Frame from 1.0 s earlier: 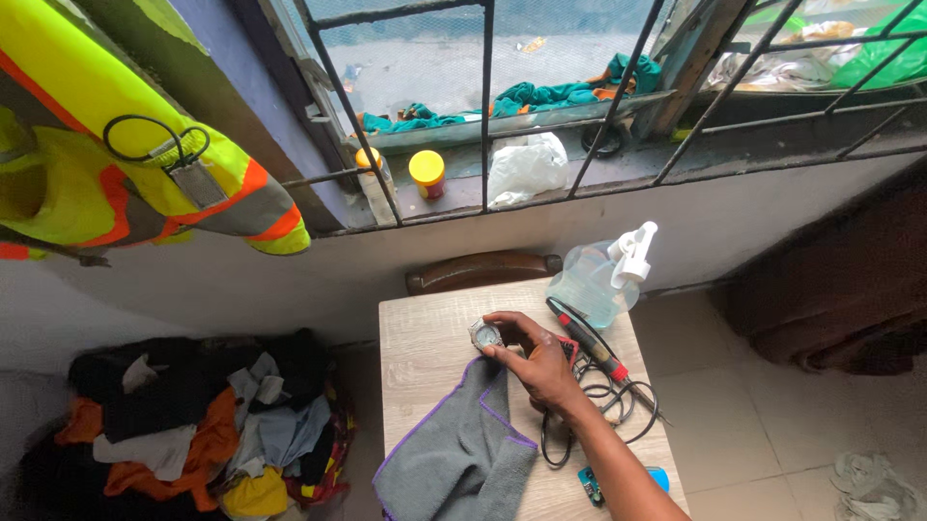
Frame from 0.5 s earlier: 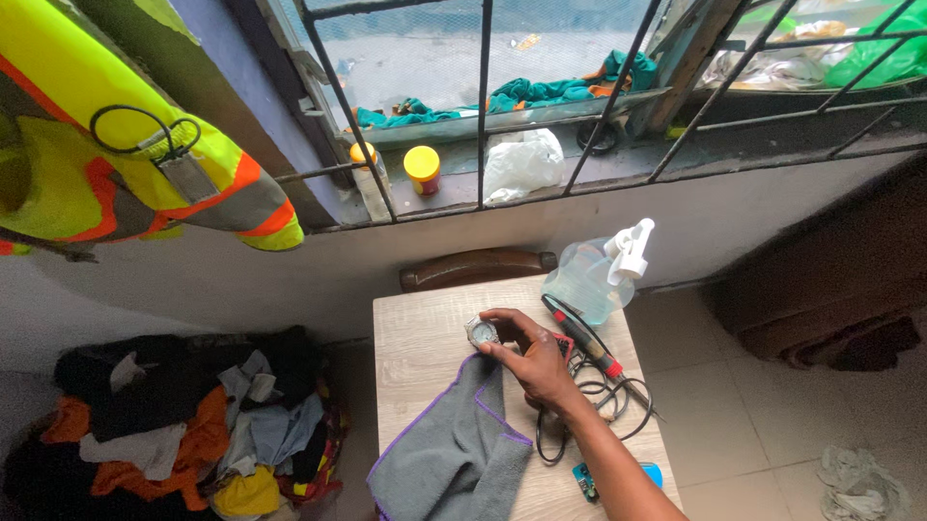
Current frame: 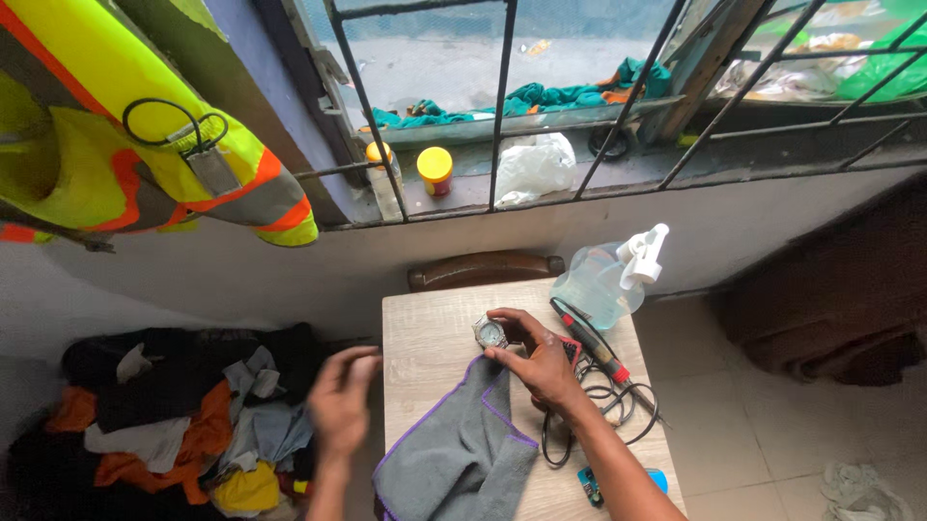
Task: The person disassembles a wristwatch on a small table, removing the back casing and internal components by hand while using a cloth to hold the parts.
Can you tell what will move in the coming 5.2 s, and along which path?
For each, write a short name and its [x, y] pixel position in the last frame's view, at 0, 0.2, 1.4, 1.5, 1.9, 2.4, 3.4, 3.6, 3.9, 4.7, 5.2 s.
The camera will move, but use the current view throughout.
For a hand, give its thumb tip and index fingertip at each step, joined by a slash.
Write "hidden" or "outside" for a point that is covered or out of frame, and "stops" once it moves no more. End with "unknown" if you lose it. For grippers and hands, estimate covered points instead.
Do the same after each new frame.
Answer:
silver metal wristwatch: [490, 334] [488, 334] [482, 336] [480, 337] [481, 336] [480, 341] [481, 342] [480, 342] [481, 337] [409, 324] [396, 342]
grey cloth with purple trim: [461, 452] [461, 452] [461, 452] [461, 452] [461, 452] [461, 452] [461, 452] [461, 452] [461, 452] [453, 443] [439, 433]
left hand: [367, 363]/[371, 352] [461, 340]/[465, 331] [469, 349]/[469, 348] [468, 350]/[468, 349] [467, 348]/[467, 343] [467, 349]/[466, 347] [467, 351]/[467, 349] [465, 351]/[468, 352] [469, 349]/[469, 344] [392, 335]/[401, 313] [398, 349]/[396, 333]
right hand: [486, 355]/[489, 316] [485, 354]/[488, 313] [483, 353]/[483, 316] [484, 354]/[482, 317] [485, 354]/[483, 318] [484, 354]/[482, 323] [486, 354]/[485, 327] [486, 354]/[484, 327] [491, 350]/[484, 323] [437, 480]/[439, 430] [442, 406]/[426, 389]

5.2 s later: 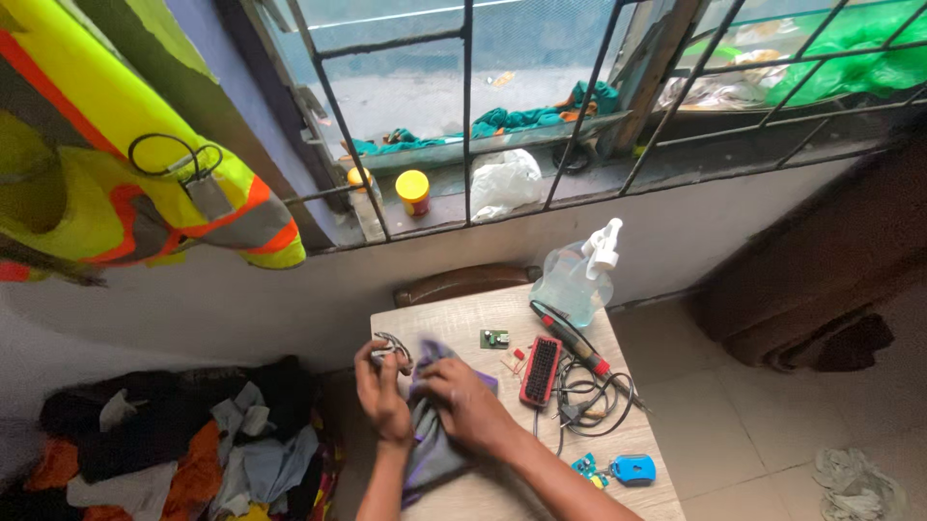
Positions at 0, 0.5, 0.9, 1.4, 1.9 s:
silver metal wristwatch: [388, 350] [451, 361] [439, 360] [425, 358] [437, 311]
grey cloth with purple trim: [435, 424] [469, 399] [456, 354] [442, 397] [456, 365]
left hand: [391, 356]/[388, 342] [466, 374]/[453, 353] [455, 325]/[449, 308] [473, 393]/[443, 355] [456, 328]/[451, 304]
right hand: [437, 408]/[420, 391] [493, 345]/[484, 322] [495, 342]/[494, 323] stops

